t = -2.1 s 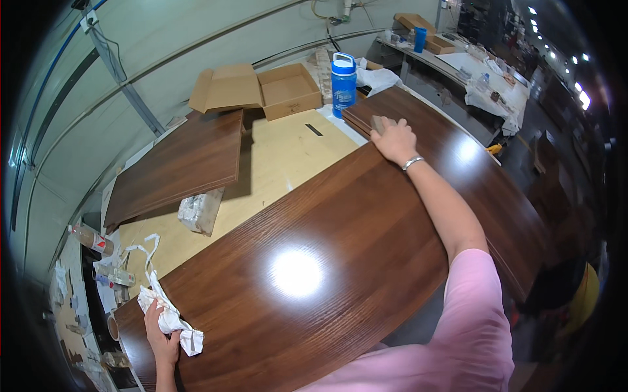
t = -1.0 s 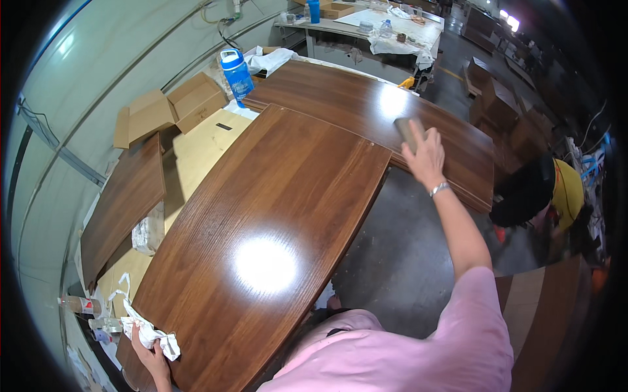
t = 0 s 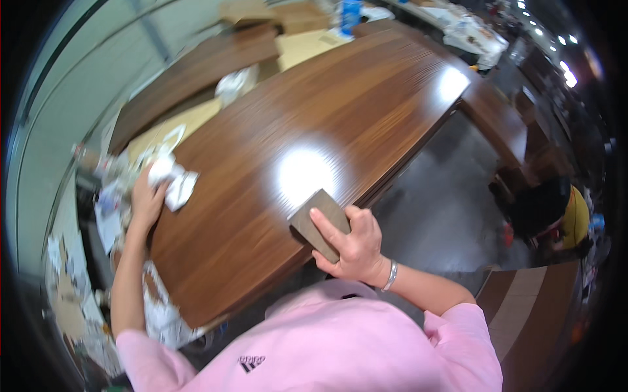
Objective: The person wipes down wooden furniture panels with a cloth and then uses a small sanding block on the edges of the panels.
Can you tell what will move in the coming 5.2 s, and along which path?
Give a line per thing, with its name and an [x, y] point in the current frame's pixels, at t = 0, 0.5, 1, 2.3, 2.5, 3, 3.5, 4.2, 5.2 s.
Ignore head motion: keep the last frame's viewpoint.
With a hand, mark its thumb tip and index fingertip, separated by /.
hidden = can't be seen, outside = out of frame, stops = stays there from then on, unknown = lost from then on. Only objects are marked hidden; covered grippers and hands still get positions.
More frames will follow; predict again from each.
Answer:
white cloth: [171, 180] [177, 172] [151, 252] [205, 172] [198, 174] [201, 176] [204, 170] [136, 258] [165, 240]
small sanding block: [320, 223] [236, 294] [137, 280] [164, 269] [141, 235] [128, 188] [202, 343] [161, 307] [254, 223]
left hand: [166, 181]/[157, 162] [173, 177]/[161, 160] [146, 294]/[117, 243] [172, 279]/[161, 269] [149, 245]/[141, 237] [129, 193]/[125, 183] [207, 346]/[199, 342] [146, 311]/[156, 300] [173, 248]/[167, 228]
right hand: [318, 251]/[313, 214] [256, 310]/[229, 291] [182, 306]/[144, 260] [224, 185]/[224, 168] [220, 187]/[218, 170] [224, 192]/[222, 175] [221, 183]/[221, 166] [171, 314]/[154, 292] [254, 224]/[251, 217]

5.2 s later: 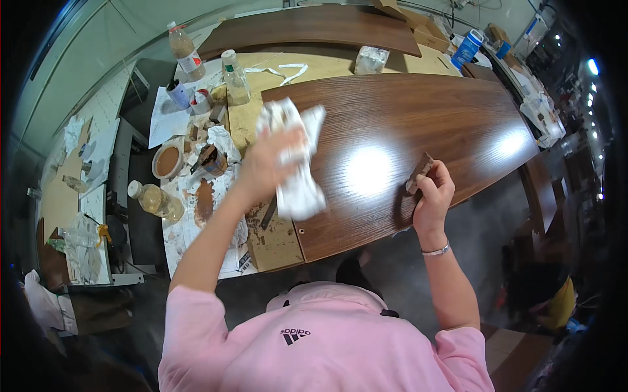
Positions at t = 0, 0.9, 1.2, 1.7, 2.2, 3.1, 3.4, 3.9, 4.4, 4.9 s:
white cloth: [292, 152] [298, 204] [266, 105] [257, 235] [222, 269] [267, 161] [328, 115] [324, 114] stops
small sanding block: [420, 173] [418, 175] [415, 174] [317, 86] [307, 80] [335, 79] [436, 76] [402, 72] [381, 77] [479, 82]
left hand: [297, 165]/[302, 141] [301, 219]/[314, 201] [266, 98]/[269, 84] [252, 231]/[245, 207] [215, 262]/[211, 251] [252, 156]/[250, 125] [348, 126]/[343, 99] [333, 120]/[327, 98] [333, 118]/[327, 97] [327, 119]/[323, 97]
right hand: [420, 174]/[420, 168] [418, 176]/[417, 169] [415, 176]/[415, 168] [317, 88]/[323, 91] [306, 82]/[312, 82] [343, 84]/[347, 83] [435, 77]/[438, 79] [404, 76]/[404, 76] [385, 80]/[386, 81] [477, 82]/[479, 83]

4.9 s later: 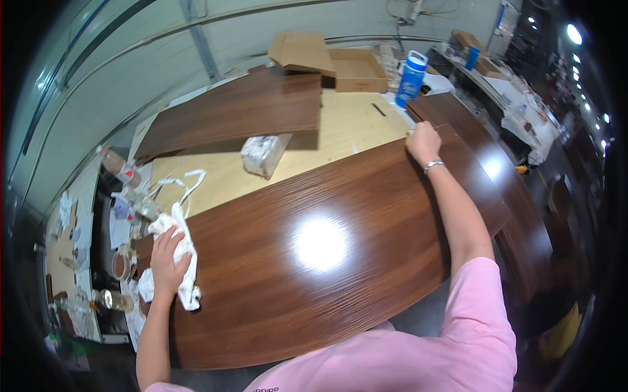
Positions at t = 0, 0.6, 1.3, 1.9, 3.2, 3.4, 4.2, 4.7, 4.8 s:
white cloth: [175, 259] [166, 263] [280, 209] [242, 213] [372, 180] [369, 178] [364, 179] stops
small sanding block: [411, 133] [441, 122] [452, 154] [459, 203] [435, 119] [434, 128] [473, 175] [501, 218] [503, 235]
left hand: [187, 258]/[181, 237] [175, 260]/[168, 242] [295, 204]/[293, 179] [259, 196]/[260, 182] [386, 173]/[379, 153] [384, 173]/[378, 153] [375, 171]/[370, 150] [374, 164]/[370, 146] [372, 163]/[368, 144]
right hand: [408, 134]/[413, 134] [438, 121]/[444, 123] [452, 153]/[451, 159] [460, 200]/[456, 198] [435, 122]/[431, 117] [437, 131]/[432, 127] [473, 178]/[470, 171] [500, 223]/[497, 213] [505, 239]/[502, 229]

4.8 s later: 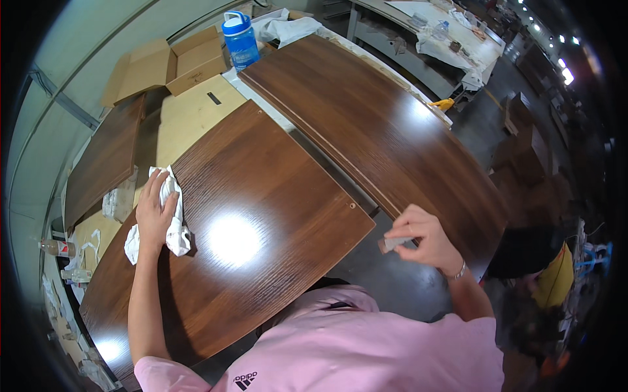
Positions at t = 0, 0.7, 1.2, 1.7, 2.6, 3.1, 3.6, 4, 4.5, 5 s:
white cloth: [164, 216] [213, 213] [201, 220] [202, 222] [202, 220] [201, 218] [144, 260] [128, 291] stops
small sanding block: [394, 242] [332, 273] [347, 260] [361, 201] [388, 225] [341, 264] [316, 283] [185, 368] [229, 343] [307, 309]
left hand: [173, 194]/[165, 173] [204, 191]/[201, 168] [196, 198]/[193, 179] [194, 199]/[191, 180] [192, 199]/[190, 179] [196, 196]/[191, 178] [133, 247]/[124, 230] [117, 279]/[108, 267] stops
right hand: [400, 247]/[389, 236] [328, 277]/[328, 264] [350, 262]/[353, 250] [361, 207]/[354, 196] [382, 231]/[386, 214] [336, 266]/[341, 254] [312, 283]/[315, 275] [195, 370]/[186, 368] [228, 341]/[223, 338] [303, 307]/[303, 303]

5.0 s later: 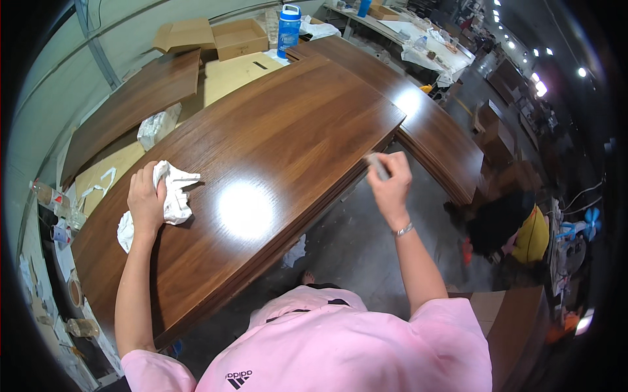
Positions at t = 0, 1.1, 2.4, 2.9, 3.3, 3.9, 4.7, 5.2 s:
white cloth: [167, 196] [165, 194] [119, 267] [188, 292] [314, 178] [345, 152] [317, 165] [167, 319]
small sanding block: [377, 167] [285, 240] [202, 332] [361, 338] [379, 299] [394, 289] [411, 138] [302, 149]
left hand: [160, 181]/[155, 164] [161, 178]/[154, 164] [107, 250]/[105, 235] [207, 305]/[211, 280] [333, 187]/[351, 158] [358, 164]/[376, 141] [325, 155]/[329, 133] [171, 321]/[152, 313]
right hand: [373, 168]/[375, 159] [288, 242]/[282, 229] [211, 337]/[201, 329] [360, 337]/[363, 341] [378, 300]/[380, 304] [391, 287]/[392, 290] [412, 132]/[410, 130] [300, 141]/[293, 136]

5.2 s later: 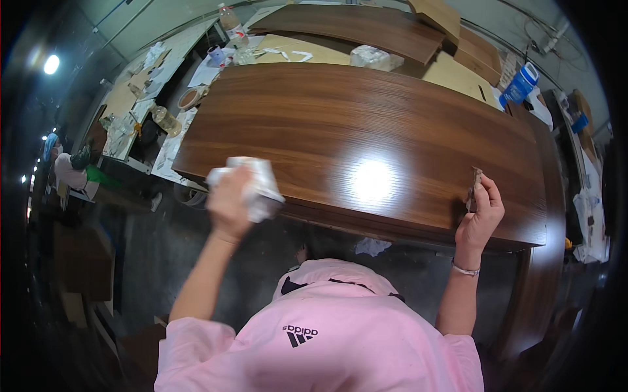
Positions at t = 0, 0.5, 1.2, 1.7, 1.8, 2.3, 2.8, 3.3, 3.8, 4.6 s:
white cloth: [250, 186] [230, 174] [157, 167] [159, 188] [176, 179] [236, 175] [279, 167] [399, 194] [501, 215] [497, 225]
small sanding block: [474, 189] [463, 188] [465, 187] [470, 191] [471, 190] [469, 190] [453, 175] [463, 319] [467, 339] [454, 355]
left hand: [251, 190]/[245, 170] [229, 182]/[225, 171] [169, 150]/[168, 141] [181, 170]/[179, 164] [190, 173]/[185, 165] [278, 192]/[275, 171] [289, 218]/[309, 186] [396, 204]/[439, 207] [500, 219]/[526, 226] [488, 237]/[508, 248]
right hand: [478, 182]/[477, 173] [466, 180]/[464, 172] [470, 182]/[469, 173] [473, 183]/[471, 175] [475, 184]/[472, 176] [471, 183]/[470, 176] [451, 178]/[453, 173] [470, 313]/[465, 311] [473, 335]/[469, 333] [457, 354]/[456, 352]

